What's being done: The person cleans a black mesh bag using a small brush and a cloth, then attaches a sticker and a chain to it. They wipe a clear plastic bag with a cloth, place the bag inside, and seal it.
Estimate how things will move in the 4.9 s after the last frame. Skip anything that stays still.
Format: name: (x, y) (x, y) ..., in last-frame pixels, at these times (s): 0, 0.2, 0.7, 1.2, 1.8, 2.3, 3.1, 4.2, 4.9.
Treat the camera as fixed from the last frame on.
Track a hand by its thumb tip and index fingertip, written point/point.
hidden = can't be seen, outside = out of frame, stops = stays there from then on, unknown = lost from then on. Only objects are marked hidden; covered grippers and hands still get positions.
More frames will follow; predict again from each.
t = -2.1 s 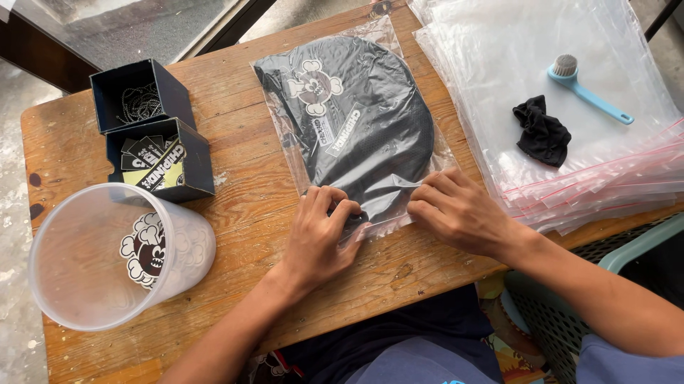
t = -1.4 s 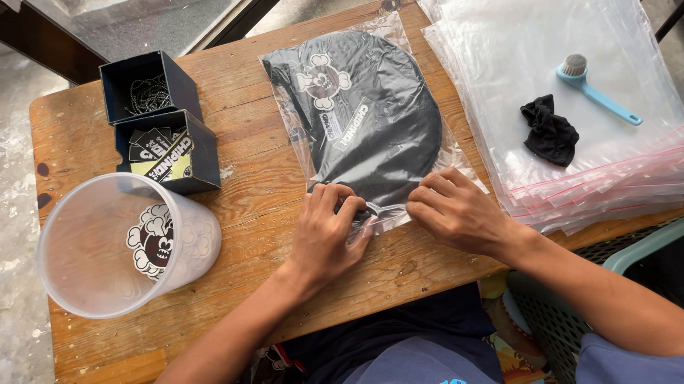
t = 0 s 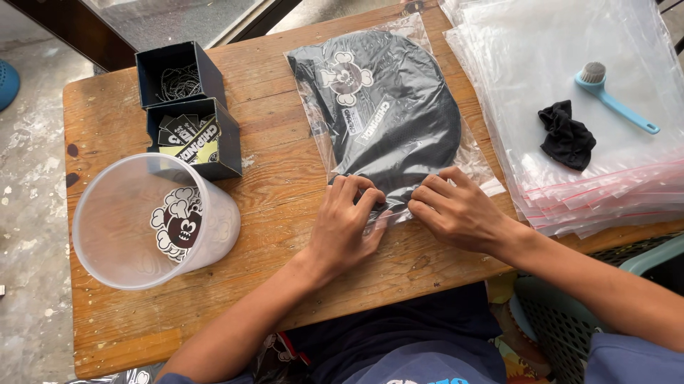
left hand: (385, 212)/(380, 202) (385, 212)/(380, 203) (384, 212)/(381, 201) (383, 214)/(382, 200) (366, 227)/(385, 200) (352, 239)/(383, 199) (353, 243)/(386, 197) stops
right hand: (415, 202)/(416, 208) (414, 202)/(414, 207) (409, 206)/(411, 210) (406, 207)/(407, 211) (401, 205)/(402, 210) (402, 209)/(403, 211) (392, 211)/(392, 216) (382, 216)/(384, 217) (385, 215)/(388, 216)

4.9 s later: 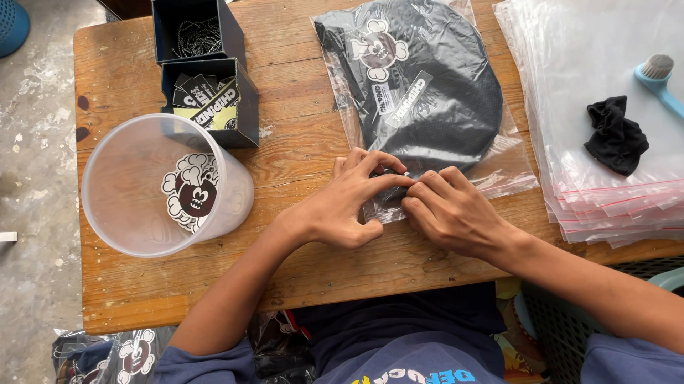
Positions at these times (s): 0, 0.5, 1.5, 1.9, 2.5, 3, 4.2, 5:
clear plastic zip bag: (417, 99) (418, 98) (415, 97) (410, 112) (419, 126) (475, 149) (412, 174) (409, 168)
black mesh bag with skull sticker: (420, 87) (420, 88) (418, 88) (406, 104) (429, 122) (489, 146) (421, 167) (419, 162)
left hand: (368, 230)/(413, 188) (370, 226)/(413, 189) (381, 194)/(413, 188) (402, 208)/(386, 199) (403, 195)/(387, 187) (466, 180)/(481, 140) (403, 144)/(405, 116) (403, 146)/(424, 102)
right hand: (408, 202)/(410, 203) (403, 204)/(405, 204) (390, 211)/(391, 210) (422, 144)/(436, 130) (475, 23)/(486, 27) (559, 85)/(563, 76) (388, 179)/(421, 117) (381, 189)/(418, 125)

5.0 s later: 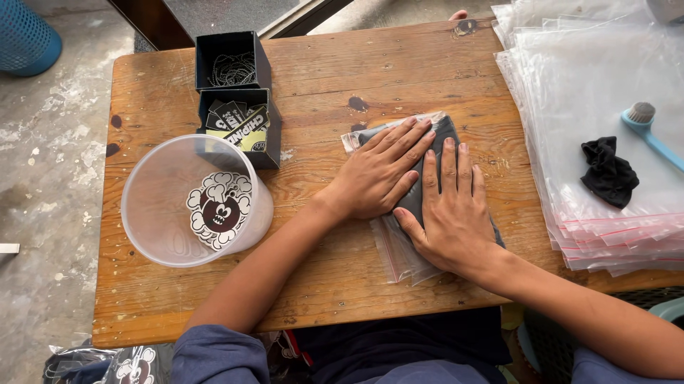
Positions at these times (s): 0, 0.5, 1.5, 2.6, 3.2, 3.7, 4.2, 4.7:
left hand: (415, 174)/(435, 135) (414, 176)/(435, 138) (424, 160)/(452, 135) (419, 161)/(449, 135) (409, 189)/(421, 173) (411, 250)/(425, 223) stops
right hand: (394, 213)/(429, 155) (395, 214)/(429, 159) (397, 213)/(429, 162) (403, 242)/(408, 192) (420, 234)/(412, 191) (366, 141)/(363, 125) (351, 133)/(361, 138) (352, 139)/(365, 143)

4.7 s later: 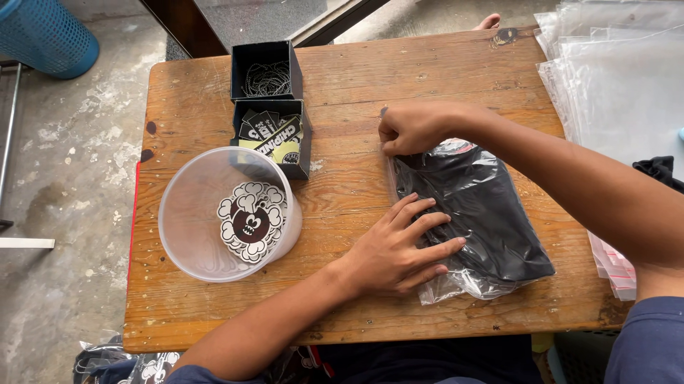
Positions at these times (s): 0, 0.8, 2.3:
clear plastic zip bag: (467, 219) (468, 220) (497, 249)
black mesh bag with skull sticker: (474, 217) (475, 218) (510, 253)
left hand: (447, 268)/(461, 245) (447, 269)/(463, 244) (371, 302)/(343, 264)
right hand: (384, 150)/(396, 155) (387, 156)/(405, 153) (654, 205)/(636, 190)

